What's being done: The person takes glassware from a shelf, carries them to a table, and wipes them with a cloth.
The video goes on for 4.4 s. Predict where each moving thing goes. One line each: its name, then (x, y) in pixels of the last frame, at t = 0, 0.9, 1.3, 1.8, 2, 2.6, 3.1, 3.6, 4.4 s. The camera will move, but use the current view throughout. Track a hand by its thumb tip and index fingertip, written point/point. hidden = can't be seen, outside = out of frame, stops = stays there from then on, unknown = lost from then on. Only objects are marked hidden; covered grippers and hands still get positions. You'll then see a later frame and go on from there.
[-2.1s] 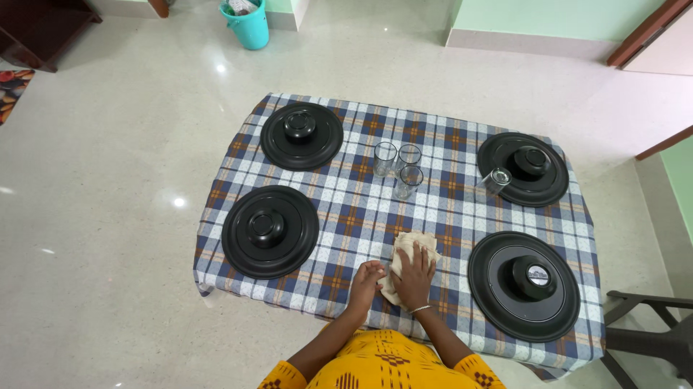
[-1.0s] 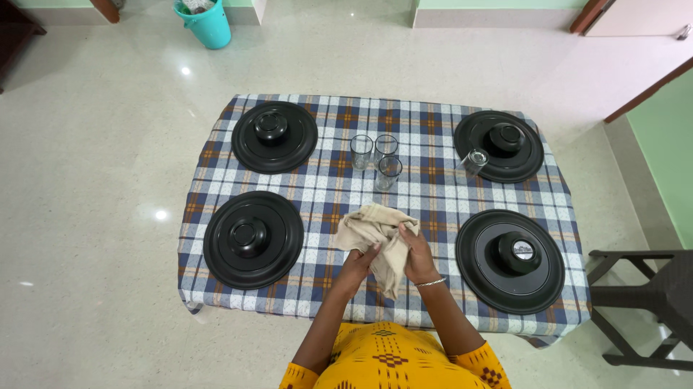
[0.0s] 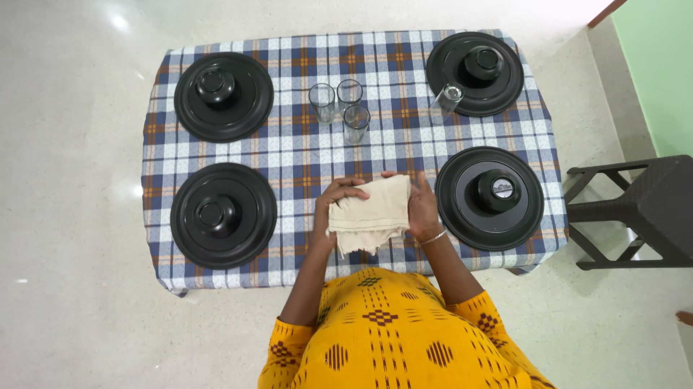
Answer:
beige cloth: (369, 213) (399, 219) (397, 188) (357, 217) (374, 225) (371, 236) (398, 271) (369, 255) (378, 262)
clear drinking glass: (356, 123) (356, 127) (359, 182) (351, 215) (360, 224) (360, 223) (378, 261) (358, 237) (359, 246)
left hand: (362, 201)/(367, 194) (360, 131)/(360, 120) (357, 178)/(358, 182) (356, 216)/(361, 209) (365, 235)/(365, 226) (361, 222)/(365, 223) (366, 251)/(373, 252) (344, 253)/(356, 245) (349, 259)/(357, 251)
right hand: (415, 177)/(385, 176) (419, 216)/(410, 210) (400, 201)/(402, 194) (357, 227)/(350, 195) (368, 251)/(357, 211) (360, 268)/(366, 200) (382, 273)/(351, 236) (354, 273)/(347, 225) (363, 279)/(350, 235)

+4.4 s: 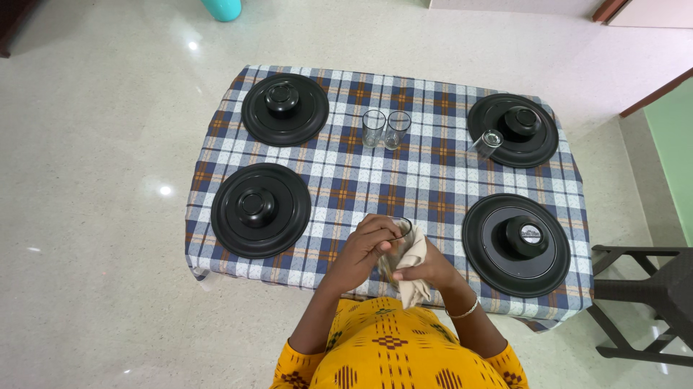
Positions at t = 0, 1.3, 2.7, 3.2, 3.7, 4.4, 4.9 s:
beige cloth: (410, 265) (451, 227) (402, 275) (416, 256) (406, 255) (391, 244) (390, 315)
clear drinking glass: (396, 244) (391, 241) (397, 253) (389, 248) (389, 241) (375, 229) (382, 298)
left hand: (393, 244)/(397, 244) (398, 253)/(385, 217) (397, 274)/(405, 240) (398, 272)/(400, 229) (381, 223)/(378, 211) (360, 208)/(358, 204) (366, 285)/(374, 288)
right hand: (395, 277)/(387, 236) (441, 235)/(459, 219) (391, 297)/(387, 266) (408, 277)/(398, 248) (393, 279)/(393, 251) (377, 262)/(381, 236) (390, 327)/(391, 297)

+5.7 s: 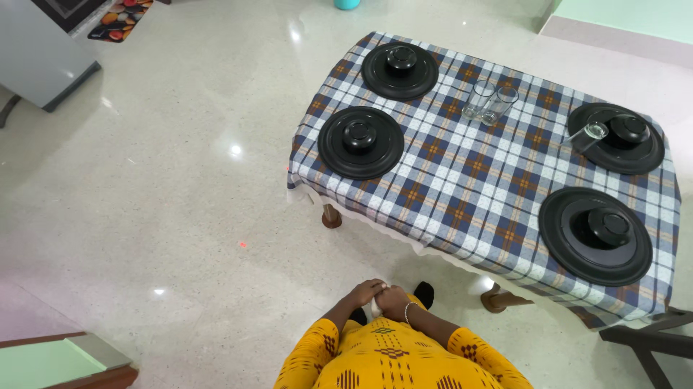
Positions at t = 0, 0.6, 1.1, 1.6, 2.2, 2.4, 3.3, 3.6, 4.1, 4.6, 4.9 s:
beige cloth: (376, 306) (428, 304) (457, 333) (421, 258) (459, 206) (464, 190) (450, 186) (456, 190) stops
clear drinking glass: hidden hidden hidden (399, 244) (476, 166) (487, 148) (411, 145) (381, 187) (311, 214) (247, 216) (187, 142)
left hand: (394, 278)/(394, 278) (301, 303)/(296, 318) (292, 295)/(281, 314) (371, 220)/(375, 206) (466, 120)/(461, 124) (473, 106)/(461, 112) (393, 122)/(402, 129) (361, 170)/(369, 174) (293, 207)/(311, 205) (229, 208)/(245, 206) (172, 147)/(183, 151)
right hand: (380, 310)/(380, 302) (416, 309)/(423, 306) (445, 331)/(452, 335) (412, 259)/(415, 245) (465, 200)/(470, 172) (471, 174)/(472, 152) (459, 184)/(467, 157) (389, 203)/(383, 162) (306, 224)/(287, 201) (232, 209)/(226, 214) (178, 123)/(172, 143)

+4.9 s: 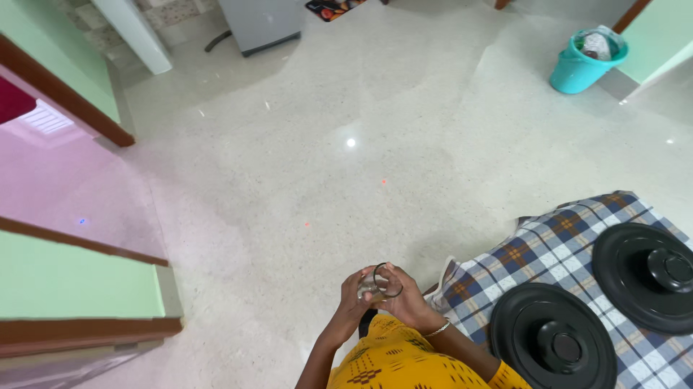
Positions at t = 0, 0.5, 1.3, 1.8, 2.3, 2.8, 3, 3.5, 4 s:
clear drinking glass: (380, 284) (392, 199) (412, 100) (498, 52) (575, 55) outside outside outside outside
left hand: (365, 286)/(364, 270) (399, 206)/(390, 180) (411, 106)/(415, 89) (495, 58)/(499, 43) (577, 57)/(580, 54) outside outside outside outside
right hand: (388, 266)/(365, 276) (408, 193)/(392, 190) (417, 96)/(415, 103) (506, 45)/(498, 54) (584, 49)/(574, 62) outside outside outside outside

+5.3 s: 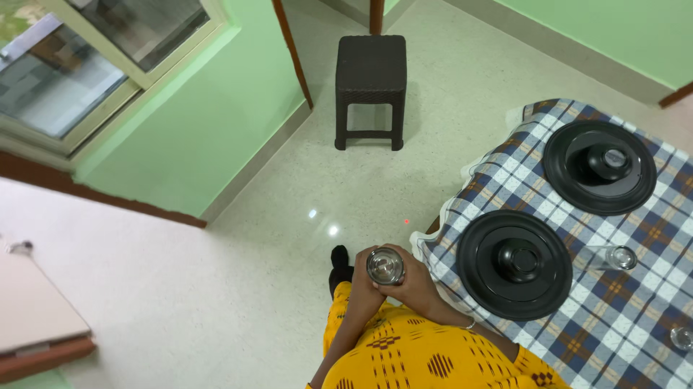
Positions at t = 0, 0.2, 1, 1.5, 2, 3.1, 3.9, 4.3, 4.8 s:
clear drinking glass: (384, 267) (365, 217) (502, 164) (565, 158) (613, 154) (644, 227) (650, 228) stops
left hand: (396, 277)/(379, 249) (366, 226)/(363, 194) (491, 144)/(537, 129) (584, 128)/(610, 141) (650, 114)/(674, 141) (642, 208)/(618, 214) (622, 183)/(609, 190) (534, 152)/(508, 158) (470, 163)/(456, 158)
right hand: (375, 286)/(381, 251) (350, 221)/(364, 191) (499, 135)/(532, 138) (578, 120)/(607, 139) (645, 115)/(658, 140) (667, 205)/outside (671, 183)/outside (561, 121)/(582, 136) (470, 151)/(475, 159)

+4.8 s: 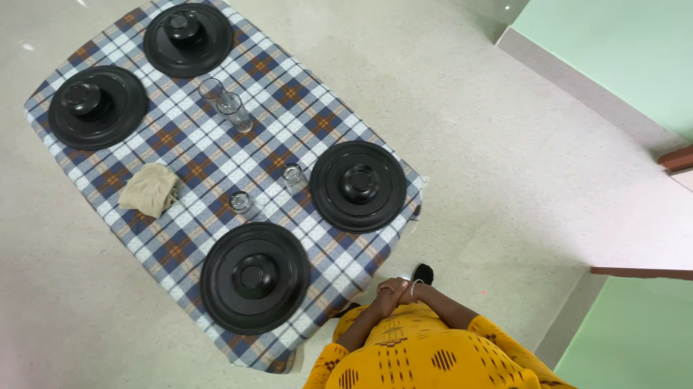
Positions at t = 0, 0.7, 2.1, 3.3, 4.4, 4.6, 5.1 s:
left hand: (413, 275)/(410, 292) (541, 237)/(530, 244) outside outside outside outside outside
right hand: (386, 303)/(378, 296) (489, 242)/(485, 241) (404, 9)/(400, 15) outside outside outside outside

